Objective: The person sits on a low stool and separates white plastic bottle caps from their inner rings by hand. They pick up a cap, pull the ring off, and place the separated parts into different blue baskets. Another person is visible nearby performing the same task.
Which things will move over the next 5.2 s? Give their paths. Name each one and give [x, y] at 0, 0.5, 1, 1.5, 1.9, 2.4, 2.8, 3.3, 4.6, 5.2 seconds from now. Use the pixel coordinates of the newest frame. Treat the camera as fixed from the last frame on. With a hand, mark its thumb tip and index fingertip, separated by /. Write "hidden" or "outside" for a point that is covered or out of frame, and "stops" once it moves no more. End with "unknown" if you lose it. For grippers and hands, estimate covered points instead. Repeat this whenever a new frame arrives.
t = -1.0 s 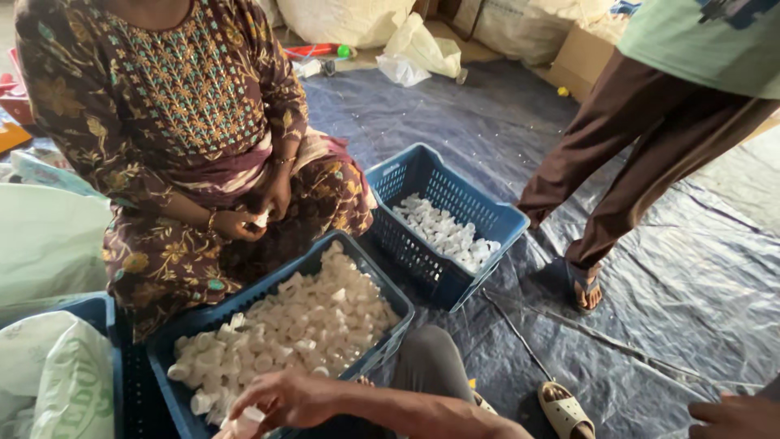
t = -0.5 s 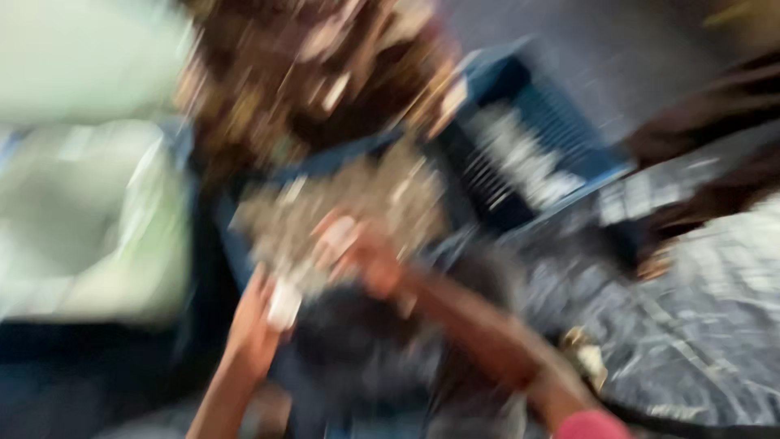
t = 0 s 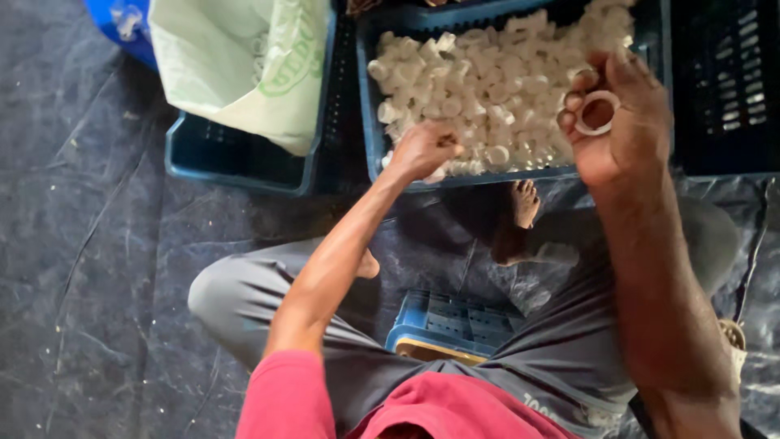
white plastic rings: [597, 113] [624, 102] [557, 127] [496, 149] [452, 166] [460, 180] [466, 192] [461, 188] hidden [635, 122]
white plastic bottle cap: hidden hidden [439, 147] [415, 146] [418, 157] [418, 162] [415, 166] [422, 168] hidden hidden
white plastic bottle cap: hidden hidden [418, 191] [401, 206] [411, 205] [401, 211] [401, 213] [402, 215] hidden hidden
left hand: [456, 146]/[460, 141] [515, 147]/[518, 140] [434, 138]/[434, 132] [406, 158]/[399, 132] [401, 146]/[401, 157] [399, 156]/[392, 155] [398, 158]/[393, 159] [401, 160]/[396, 162] [602, 82]/[609, 76] [465, 145]/[465, 140]
right hand: [618, 52]/[601, 56] [658, 42]/[632, 51] [440, 170]/[443, 125] [430, 160]/[419, 133] [425, 171]/[420, 133] [429, 171]/[425, 137] [440, 156]/[432, 141] [435, 151]/[422, 151] [709, 82]/[726, 36] [659, 62]/[644, 78]

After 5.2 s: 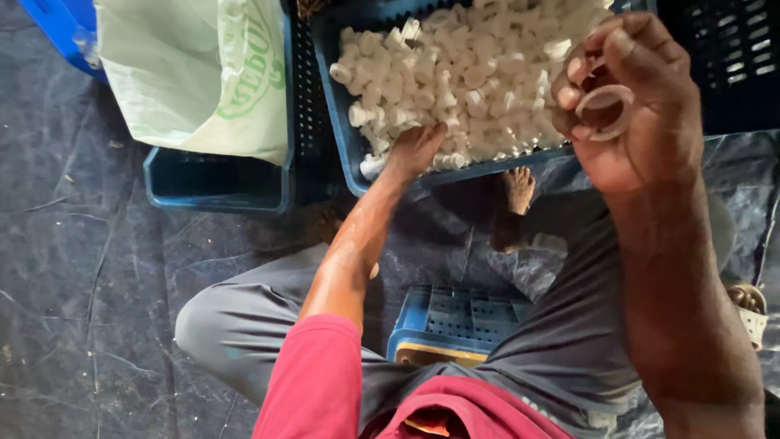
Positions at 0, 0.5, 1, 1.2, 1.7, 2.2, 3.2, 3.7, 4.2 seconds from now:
white plastic rings: [604, 111] [536, 120] [431, 186] [424, 196] [414, 204] [426, 206] hidden hidden [512, 149]
white plastic bottle cap: hidden [403, 121] [388, 160] [375, 171] [374, 180] [388, 182] [385, 177] [383, 164] hidden
left hand: [445, 135]/[445, 129] [398, 133]/[390, 117] [372, 182]/[365, 165] [368, 174]/[356, 160] [348, 151]/[352, 163] [363, 155]/[363, 168] [359, 144]/[384, 181] [357, 165]/[369, 172] [479, 97]/[485, 112]
right hand: [624, 40]/[609, 61] [521, 73]/[511, 65] [406, 142]/[400, 161] [390, 164]/[388, 168] [378, 176]/[371, 157] [388, 182]/[382, 172] [402, 197]/[380, 160] [394, 181]/[387, 139] [551, 90]/[479, 85]

